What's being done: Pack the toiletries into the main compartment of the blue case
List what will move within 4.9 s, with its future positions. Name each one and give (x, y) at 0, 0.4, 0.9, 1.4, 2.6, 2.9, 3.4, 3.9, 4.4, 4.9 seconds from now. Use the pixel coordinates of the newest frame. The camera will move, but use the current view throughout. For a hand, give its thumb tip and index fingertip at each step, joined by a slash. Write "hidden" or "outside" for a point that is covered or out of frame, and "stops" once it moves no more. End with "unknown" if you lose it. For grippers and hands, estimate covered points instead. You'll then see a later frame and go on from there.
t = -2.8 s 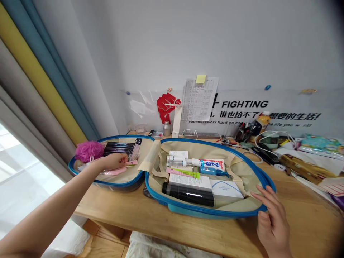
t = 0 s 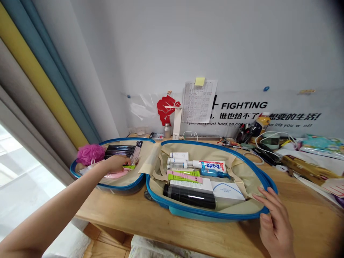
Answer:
green and pink sachet: (128, 167) (127, 168) (142, 145) (192, 174) (186, 174) stops
left hand: (122, 170)/(129, 166) (126, 170)/(127, 168) (146, 147)/(145, 150) (189, 175)/(191, 171) (176, 152)/(177, 148) (139, 147)/(135, 149) (139, 163)/(133, 161) (145, 156)/(144, 152) (200, 168)/(200, 163) (198, 171)/(198, 168)

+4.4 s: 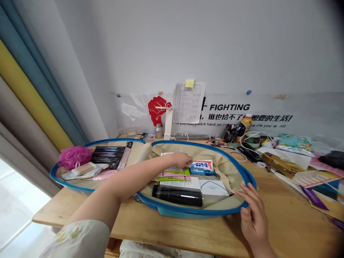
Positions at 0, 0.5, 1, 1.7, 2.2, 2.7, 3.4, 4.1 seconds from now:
pack of cotton swabs: (84, 169) (84, 169) (84, 169) (84, 169) (84, 169) (85, 168) (85, 164) (220, 189)
left hand: (189, 167)/(190, 162) (188, 170)/(188, 167) (189, 171)/(189, 167) (191, 174)/(190, 172) (179, 147)/(182, 145) (93, 161)/(84, 165) (96, 164)/(83, 164) (223, 203)/(214, 174)

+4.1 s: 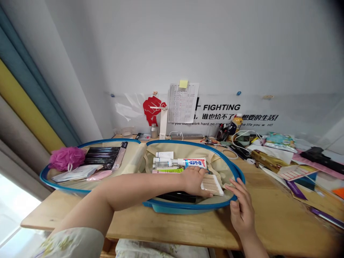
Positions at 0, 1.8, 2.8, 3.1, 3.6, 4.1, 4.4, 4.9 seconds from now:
pink sponge in clear wrapper: (101, 175) (108, 170) (165, 180) (169, 185) stops
magenta bath pouf: (67, 158) (67, 158) (67, 158) (67, 158) (67, 158) (72, 157) (99, 132) (201, 155)
left hand: (214, 197)/(206, 171) (100, 173)/(108, 165) (164, 181)/(165, 170) (166, 193)/(172, 172) (144, 162)/(144, 147) (81, 149)/(73, 150) (101, 135)/(93, 132) (194, 157)/(190, 150)

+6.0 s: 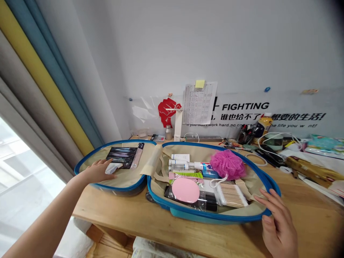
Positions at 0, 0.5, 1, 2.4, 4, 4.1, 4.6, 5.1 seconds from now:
white wipes packet: (111, 168) (97, 170) (158, 146) (204, 168) stops
black toothbrush multipack: (124, 156) (124, 156) (124, 156) (123, 156) (123, 147) (122, 142) (183, 171) (182, 173)
left hand: (117, 174)/(112, 159) (118, 165)/(114, 165) (154, 145)/(155, 145) (138, 158)/(135, 154) (115, 151)/(117, 146) (114, 147)/(116, 143) (166, 165)/(174, 165) unknown

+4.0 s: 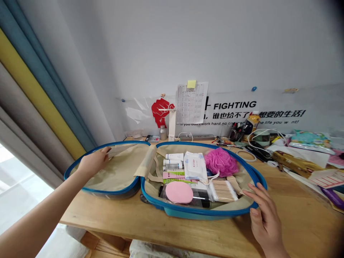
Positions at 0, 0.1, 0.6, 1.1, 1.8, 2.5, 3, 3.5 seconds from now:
blue case with beige lining: (169, 180) (169, 180) (169, 180) (169, 180) (169, 180) (158, 176) (152, 175) (147, 173)
black toothbrush multipack: (116, 149) (114, 145) (175, 171) (174, 172) (172, 175) stops
left hand: (107, 154)/(109, 149) (106, 150)/(108, 145) (159, 166)/(167, 165) unknown
right hand: (252, 209)/(243, 192) (251, 209)/(242, 192) (252, 208)/(242, 192) (250, 208)/(242, 192) (251, 209)/(242, 192) (232, 214)/(239, 208) (238, 216)/(247, 209) (266, 230)/(270, 218)

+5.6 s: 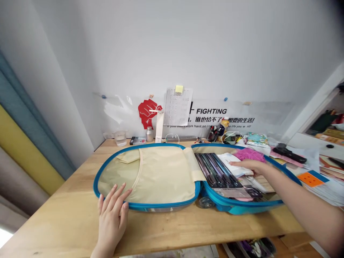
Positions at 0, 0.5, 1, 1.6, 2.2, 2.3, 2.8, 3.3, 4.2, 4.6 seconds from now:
white wipes packet: hidden (226, 132) (145, 171) (126, 191) stops
black toothbrush multipack: (220, 175) (220, 175) (220, 175) (220, 175) (220, 175) (219, 175) (219, 175) (187, 171) (143, 165) (140, 165)
left hand: (124, 202)/(130, 191) (126, 202)/(132, 191) (125, 201)/(120, 185) (134, 199)/(136, 191) (135, 201)/(134, 196) (135, 201)/(135, 196) (131, 204)/(135, 193) (131, 206)/(135, 193) (131, 206)/(135, 190) (130, 205)/(133, 189)

